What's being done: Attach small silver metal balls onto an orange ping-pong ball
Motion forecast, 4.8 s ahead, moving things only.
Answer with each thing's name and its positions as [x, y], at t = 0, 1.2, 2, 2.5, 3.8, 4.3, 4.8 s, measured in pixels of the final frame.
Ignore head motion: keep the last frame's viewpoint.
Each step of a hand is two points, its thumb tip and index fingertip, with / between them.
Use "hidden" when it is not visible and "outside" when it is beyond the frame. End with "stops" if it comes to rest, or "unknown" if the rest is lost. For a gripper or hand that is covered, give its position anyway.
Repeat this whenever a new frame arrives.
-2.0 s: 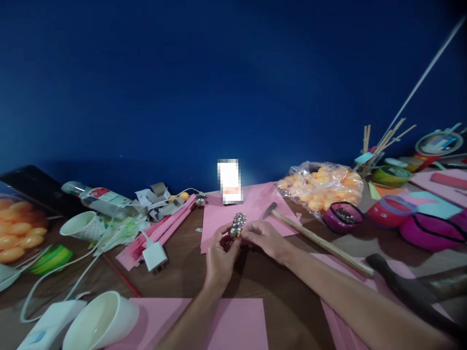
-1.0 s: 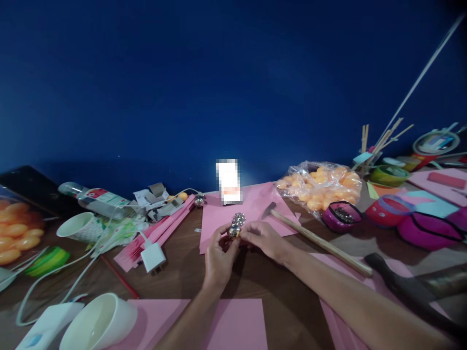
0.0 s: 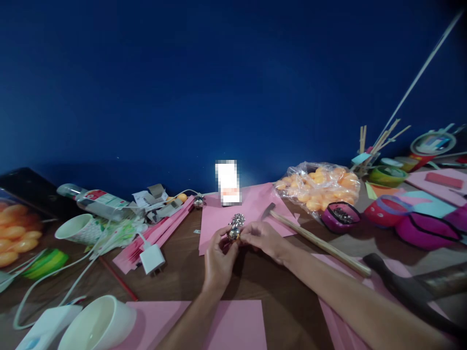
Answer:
right hand: [241, 236]/[244, 238] [241, 237]/[244, 237] [243, 234]/[242, 230] [243, 233]/[241, 229] [242, 236]/[241, 236] stops

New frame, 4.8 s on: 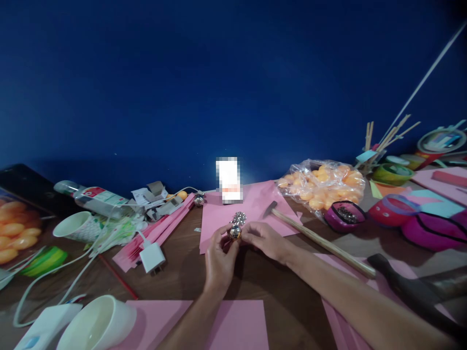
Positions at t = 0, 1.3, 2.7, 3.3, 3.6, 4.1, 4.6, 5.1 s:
small hammer with light wooden handle: [313, 236] [313, 236] [312, 236] [284, 266] [283, 268] [286, 265] [292, 257] [290, 258]
right hand: [241, 235]/[243, 239] [242, 236]/[246, 240] [313, 236]/[298, 223] [295, 264]/[274, 246] [294, 268]/[270, 248] [295, 267]/[271, 242] [291, 254]/[277, 233] [293, 256]/[276, 235]

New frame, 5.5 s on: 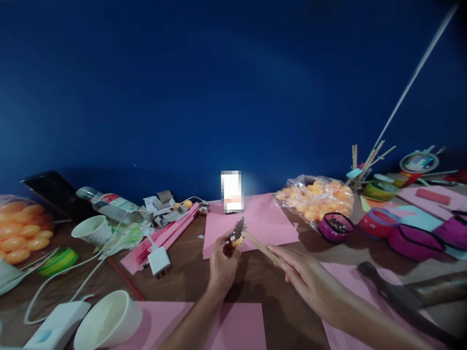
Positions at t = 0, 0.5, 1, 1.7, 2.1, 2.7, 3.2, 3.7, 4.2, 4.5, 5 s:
orange ping-pong ball with silver studs: [234, 243] [236, 240] [236, 242] [234, 242] [235, 239] [230, 237] [225, 236] [226, 236] [226, 235] [228, 235] [232, 237]
small hammer with light wooden handle: [280, 262] [282, 259] [285, 257] [282, 261] [285, 257] [308, 248] [308, 249] [313, 252] stops
left hand: [241, 243]/[233, 230] [241, 245]/[233, 229] [242, 245]/[236, 231] [242, 245]/[235, 232] [241, 245]/[234, 231] [235, 239]/[229, 230] [229, 237]/[226, 231] [231, 237]/[228, 230] [231, 236]/[227, 228] [232, 236]/[228, 229] [237, 238]/[232, 229]
right hand: [288, 264]/[270, 245] [288, 260]/[273, 242] [292, 261]/[276, 243] [291, 261]/[275, 244] [291, 261]/[275, 244] [314, 251]/[297, 234] [307, 248]/[299, 246] [254, 242]/[252, 245] [243, 240]/[241, 242] [243, 241]/[241, 243] [250, 237]/[246, 238]

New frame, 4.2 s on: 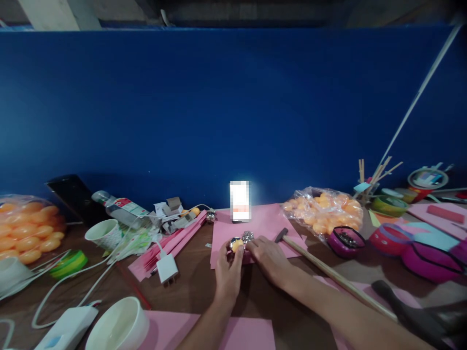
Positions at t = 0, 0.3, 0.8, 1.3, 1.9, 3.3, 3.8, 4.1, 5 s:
orange ping-pong ball with silver studs: [236, 245] [237, 245] [241, 247] [242, 249] [242, 248] [248, 249] stops
left hand: [241, 246]/[236, 238] [242, 246]/[237, 238] [247, 248]/[242, 239] [249, 250]/[242, 239] [249, 251]/[243, 240] [253, 256]/[244, 239] stops
right hand: [252, 250]/[249, 252] [252, 252]/[250, 254] [259, 248]/[254, 249] [260, 250]/[259, 254] [262, 250]/[258, 251] [257, 251]/[257, 252] stops

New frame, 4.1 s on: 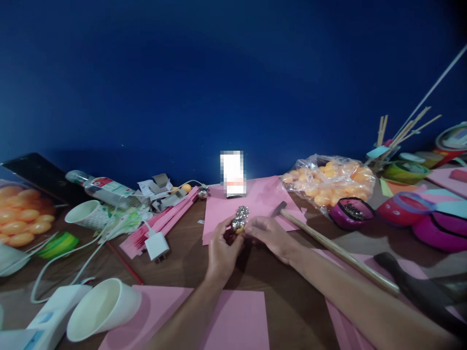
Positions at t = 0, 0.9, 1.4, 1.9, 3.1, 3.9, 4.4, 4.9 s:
right hand: [247, 228]/[248, 231] [247, 227]/[248, 232] [247, 228]/[250, 234] [247, 230]/[250, 232] [248, 227]/[249, 223] [247, 229]/[246, 223] [243, 224]/[241, 218] [260, 261]/[247, 243]

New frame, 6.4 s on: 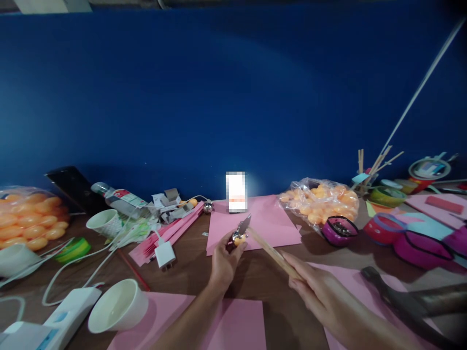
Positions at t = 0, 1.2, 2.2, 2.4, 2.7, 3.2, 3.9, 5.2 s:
right hand: [293, 283]/[278, 258] [293, 269]/[278, 250] [292, 275]/[276, 252] [296, 272]/[278, 247] [296, 274]/[277, 251] [295, 272]/[278, 250] [296, 274]/[278, 249] [295, 275]/[278, 253]

